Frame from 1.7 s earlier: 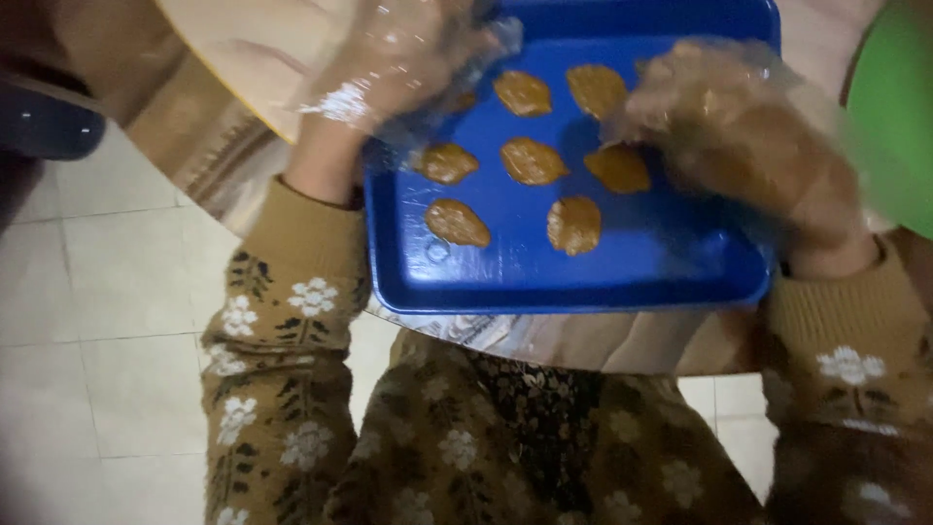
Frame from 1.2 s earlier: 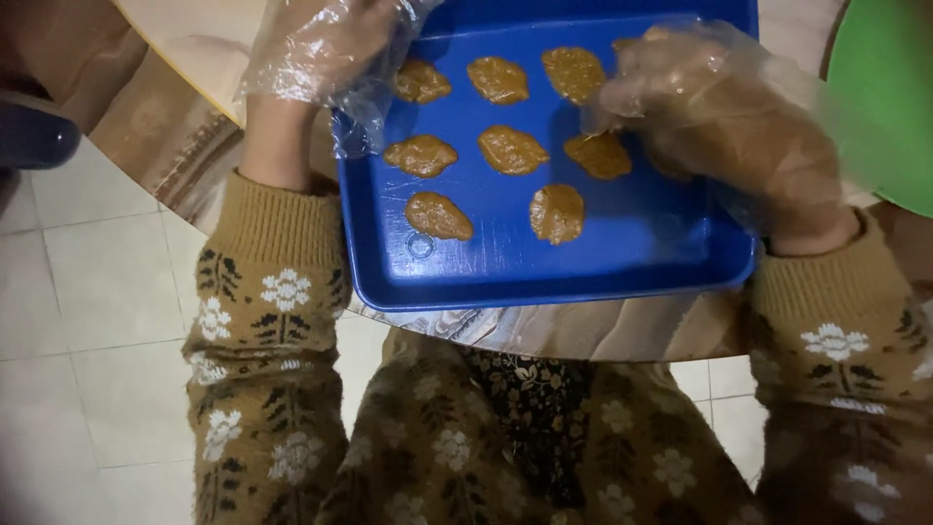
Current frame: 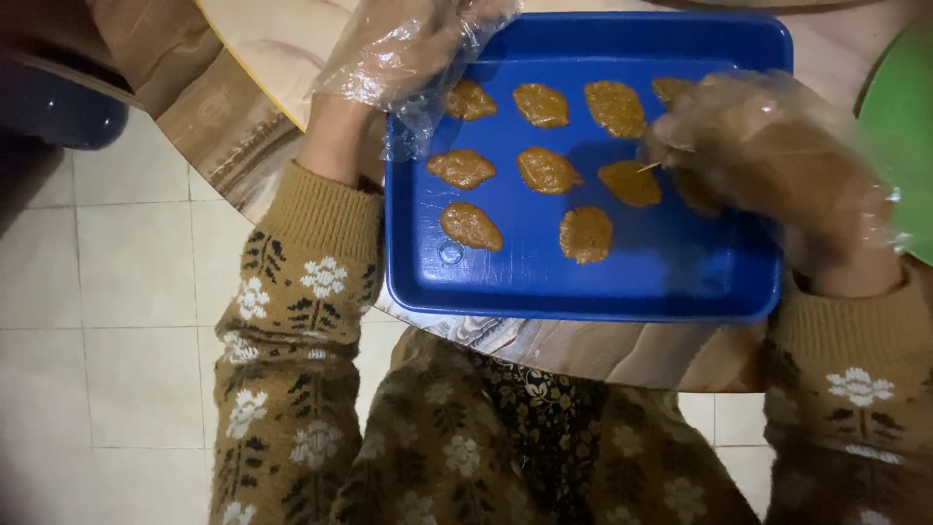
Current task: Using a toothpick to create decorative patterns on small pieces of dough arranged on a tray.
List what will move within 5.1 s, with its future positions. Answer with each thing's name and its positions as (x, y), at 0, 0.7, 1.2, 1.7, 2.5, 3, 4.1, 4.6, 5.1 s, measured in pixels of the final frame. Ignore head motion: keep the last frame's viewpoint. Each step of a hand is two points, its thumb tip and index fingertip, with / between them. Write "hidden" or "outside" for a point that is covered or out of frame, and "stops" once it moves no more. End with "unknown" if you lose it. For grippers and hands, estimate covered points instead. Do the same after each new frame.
wooden toothpick: (649, 166) (654, 169) (663, 168) (663, 178) (637, 190) (639, 177) hidden hidden hidden
left hand: (479, 8)/outside (468, 17)/(455, 4) (478, 10)/(459, 8) (458, 15)/(440, 31) (462, 14)/(443, 31) (478, 9)/(454, 8) (470, 10)/(454, 10) (484, 10)/outside unknown
right hand: (678, 132)/(668, 141) (700, 156)/(669, 161) (701, 124)/(684, 158) (705, 150)/(679, 174) (687, 181)/(667, 177) (682, 157)/(640, 167) (683, 140)/(652, 133) (710, 130)/(683, 141) (686, 164)/(668, 191)

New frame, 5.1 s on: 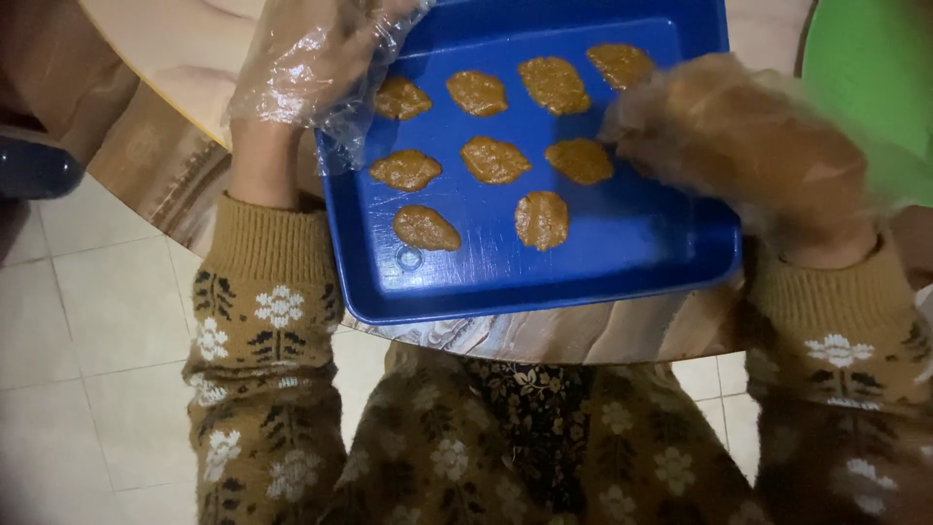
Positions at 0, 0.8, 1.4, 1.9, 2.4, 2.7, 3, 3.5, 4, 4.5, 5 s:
wooden toothpick: hidden hidden hidden hidden hidden hidden hidden (604, 147) (596, 152) (587, 157) (585, 158)
right hand: (622, 138)/(610, 167) (618, 144)/(626, 177) (610, 140)/(624, 158) (622, 167)/(616, 198) (599, 192)/(617, 227) (585, 184)/(588, 205) (591, 189)/(588, 207) (605, 135)/(599, 142) (581, 135)/(572, 141) (581, 156)/(585, 160) (587, 143)/(558, 163)

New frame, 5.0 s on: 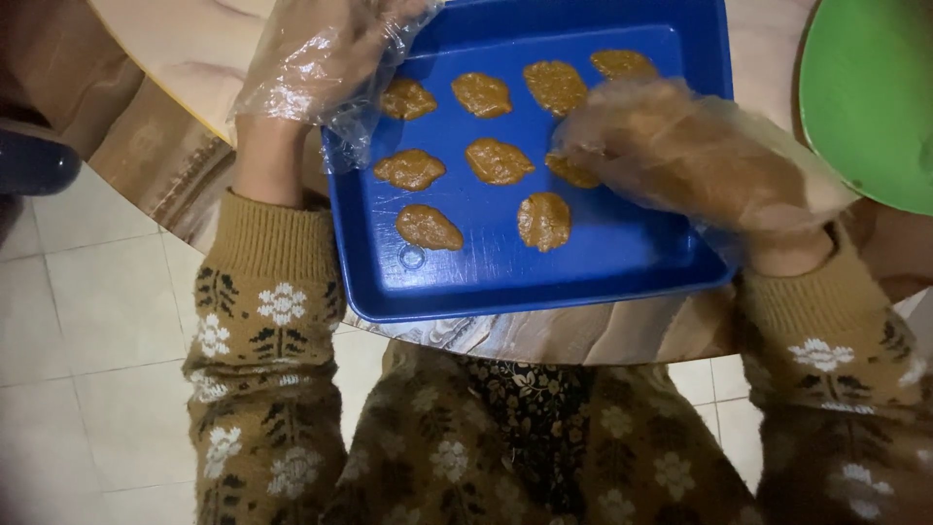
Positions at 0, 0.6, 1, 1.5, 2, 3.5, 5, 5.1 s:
wooden toothpick: (594, 161) (592, 163) (585, 169) (595, 170) (605, 174) (628, 169) hidden hidden
left hand: (414, 2)/(380, 1) (421, 7)/outside (420, 5)/(371, 25) (422, 1)/(366, 17) (409, 4)/(372, 11) outside outside/(411, 26) outside/(397, 41)
right hand: (596, 146)/(565, 166) (751, 191)/(601, 160) (618, 145)/(601, 171) (610, 162)/(602, 165) (616, 162)/(616, 187) (627, 159)/(622, 159) (646, 161)/(626, 152) (639, 134)/(620, 116)

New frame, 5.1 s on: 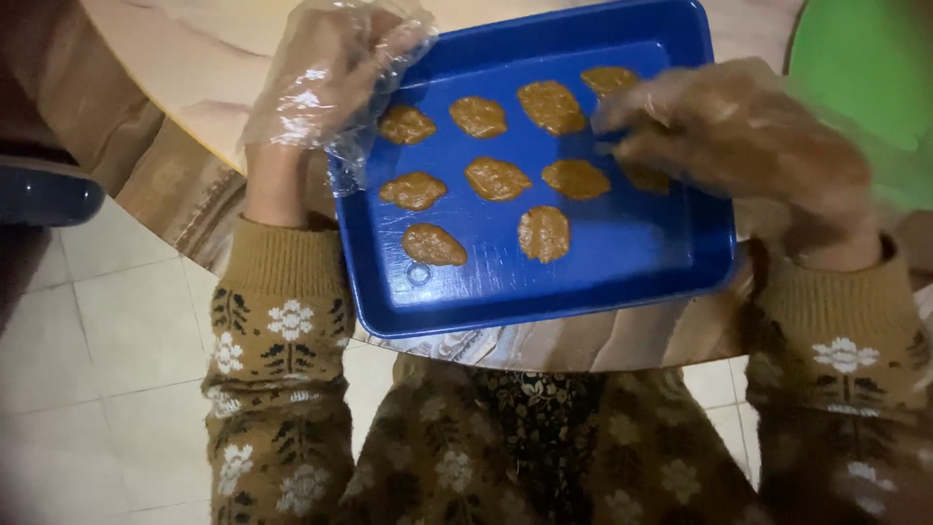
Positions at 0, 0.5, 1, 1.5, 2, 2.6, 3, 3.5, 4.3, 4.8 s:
wooden toothpick: hidden hidden (579, 140) (570, 165) (567, 162) (561, 181) (556, 175) (579, 205) (588, 187) (591, 188)
left hand: (422, 31)/(393, 72) (400, 18)/(404, 30) (397, 21)/(406, 32) (400, 22)/(405, 23) (399, 26)/(393, 28) (399, 22)/(391, 38) (402, 23)/(388, 10) (406, 21)/(400, 61) (406, 23)/(402, 24) (404, 19)/(395, 34)
right hand: (626, 147)/(608, 130) (627, 152)/(603, 149) (632, 108)/(612, 79) (592, 151)/(586, 167) (608, 145)/(600, 149) (561, 181)/(541, 165) (558, 178)/(540, 168) (589, 193)/(565, 189) (600, 171)/(565, 168) (602, 175)/(569, 150)

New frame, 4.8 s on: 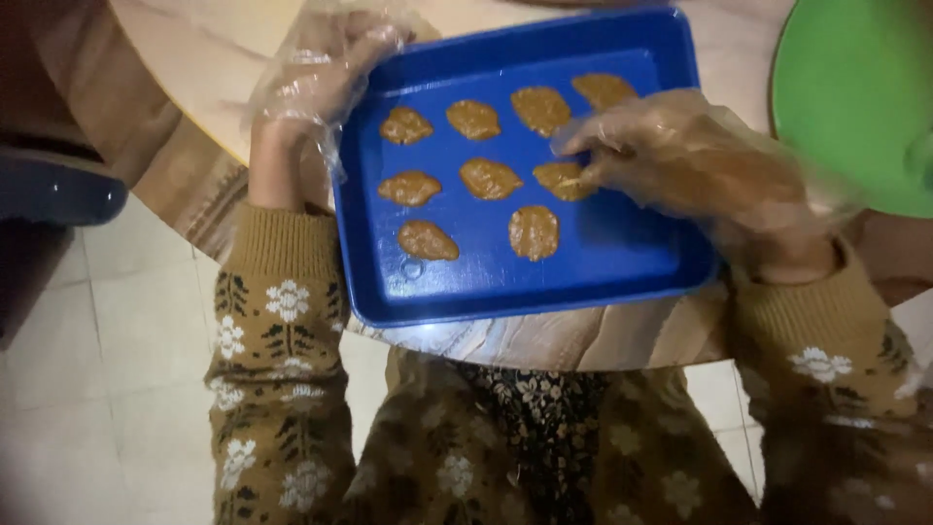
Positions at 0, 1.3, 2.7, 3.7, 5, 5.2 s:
wooden toothpick: (577, 181) (588, 190) (586, 170) (600, 176) stops
left hand: (401, 18)/(395, 34) (405, 18)/outside (401, 17)/(393, 0) (397, 17)/outside (402, 13)/(406, 19) (400, 15)/(388, 5)
right hand: (586, 168)/(558, 145) (607, 160)/(572, 147) (590, 165)/(576, 163) (605, 177)/(596, 169) (616, 164)/(608, 182) (623, 161)/(607, 165)

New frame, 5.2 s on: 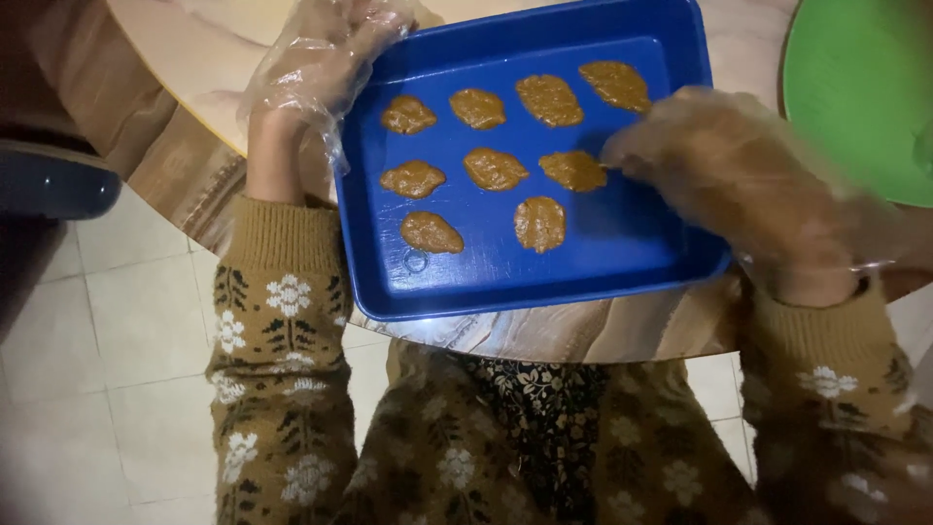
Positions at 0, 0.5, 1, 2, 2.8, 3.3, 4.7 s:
wooden toothpick: (605, 168) hidden hidden (605, 171) (611, 168) (588, 207) hidden
left hand: (404, 7)/outside (404, 11)/outside (402, 9)/(387, 8) (399, 10)/(390, 2) (406, 7)/(377, 15) (411, 10)/outside (406, 25)/(376, 19)
right hand: (630, 158)/(613, 162) (590, 174)/(576, 171) (583, 177)/(590, 198) (631, 178)/(607, 168) (634, 177)/(628, 190) (597, 205)/(629, 223) (574, 149)/(570, 169)

